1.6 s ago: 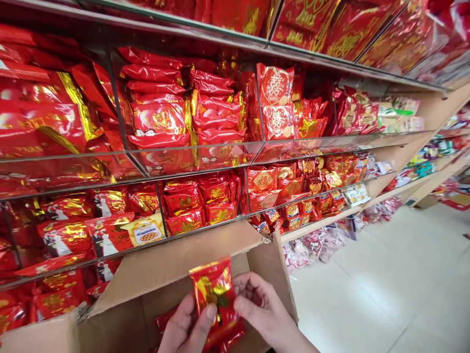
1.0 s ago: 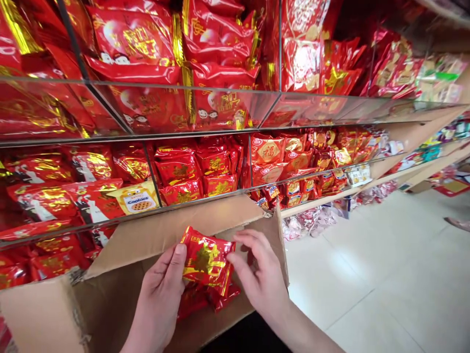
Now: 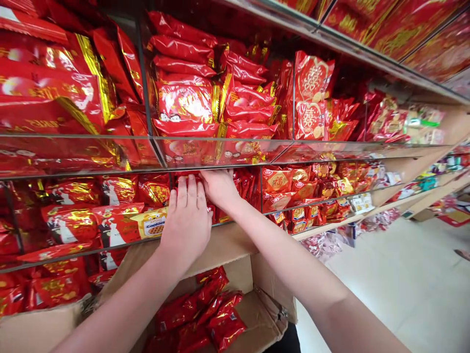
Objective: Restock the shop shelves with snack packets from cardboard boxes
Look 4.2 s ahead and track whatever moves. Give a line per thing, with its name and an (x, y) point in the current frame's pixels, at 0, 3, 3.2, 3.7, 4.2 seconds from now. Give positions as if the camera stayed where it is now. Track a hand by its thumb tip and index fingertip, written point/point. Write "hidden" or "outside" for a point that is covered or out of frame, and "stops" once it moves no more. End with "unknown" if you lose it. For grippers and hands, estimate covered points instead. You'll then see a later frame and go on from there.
red and gold snack packets: hidden (238, 314) (236, 303) (237, 279) (225, 269)
right hand: (200, 176)/(194, 172) (246, 313)/(240, 301) (252, 297)/(248, 294) (255, 276)/(252, 268) (237, 294)/(239, 257)

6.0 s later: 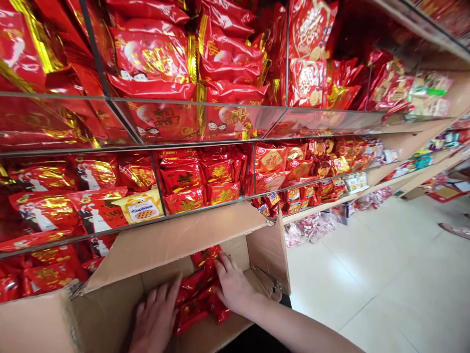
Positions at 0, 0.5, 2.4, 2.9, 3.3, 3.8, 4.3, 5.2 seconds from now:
red and gold snack packets: hidden hidden (195, 296) (195, 296) (188, 292) (212, 274) (215, 286) (204, 280)
left hand: (169, 306)/(180, 279) (181, 302)/(186, 285) unknown
right hand: (212, 297)/(211, 265) (221, 279)/(223, 273) (227, 157)/(220, 146) (227, 153)/(218, 150) (211, 270)/(205, 251) (228, 244)/(230, 266) (235, 315)/(222, 279) (220, 286)/(220, 262)

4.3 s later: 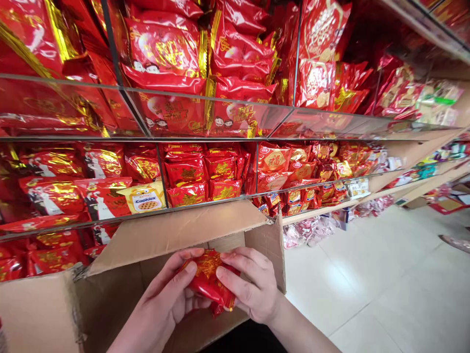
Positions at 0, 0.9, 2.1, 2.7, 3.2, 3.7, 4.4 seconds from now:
red and gold snack packets: (211, 278) (200, 272) hidden hidden hidden hidden hidden
red and gold snack packets: hidden hidden hidden (200, 283) (202, 287) (214, 293) (220, 283)
left hand: (189, 262)/(201, 253) (199, 251)/(184, 230) (201, 298)/(207, 291) (185, 304)/(193, 270) (179, 290)/(187, 270) (216, 294)/(219, 284) (208, 261)/(212, 289)
right hand: (230, 305)/(219, 270) (217, 277)/(218, 254) (230, 150)/(228, 142) (209, 301)/(212, 266) (227, 283)/(219, 277) (233, 277)/(232, 279) (234, 271)/(232, 270)

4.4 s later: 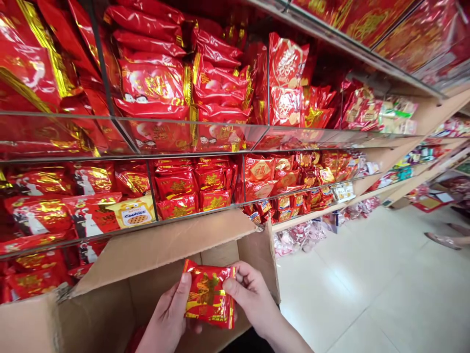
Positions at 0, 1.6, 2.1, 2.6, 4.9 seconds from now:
red and gold snack packet: (194, 276) (194, 276) (194, 276) hidden (210, 297)
left hand: (198, 272)/(203, 300) (219, 302)/(225, 302) unknown
right hand: (224, 280)/(223, 280) (223, 168)/(220, 159) (221, 167)/(212, 158) (218, 160)/(213, 155) (217, 277)/(211, 284)

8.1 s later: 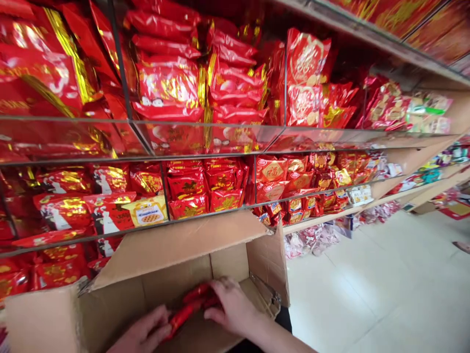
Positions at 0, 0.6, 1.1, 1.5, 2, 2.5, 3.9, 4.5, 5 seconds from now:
red and gold snack packets: (191, 306) (211, 303) (221, 312) (214, 314) (223, 303) (228, 213) (186, 199) (191, 202) (191, 202)
right hand: (205, 318)/(205, 282) (229, 272)/(229, 296) (228, 304)/(229, 284) (224, 313)/(227, 293) (224, 308)/(216, 281) (229, 231)/(226, 212) (188, 203)/(189, 183) (192, 267)/(193, 261) (222, 307)/(216, 287)

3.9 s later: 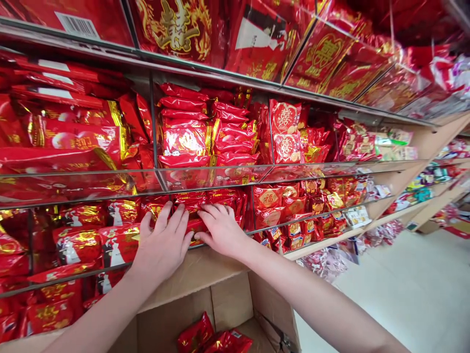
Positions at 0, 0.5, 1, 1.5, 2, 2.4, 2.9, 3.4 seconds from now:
red and gold snack packets: hidden hidden hidden (220, 344) (245, 340) (238, 335) outside outside
left hand: (190, 233)/(191, 213) (184, 248)/(191, 228) unknown
right hand: (195, 234)/(196, 214) (200, 301)/(200, 296) outside/(220, 333) outside/(238, 342) (256, 305)/(255, 320) (255, 307)/(257, 324) outside outside

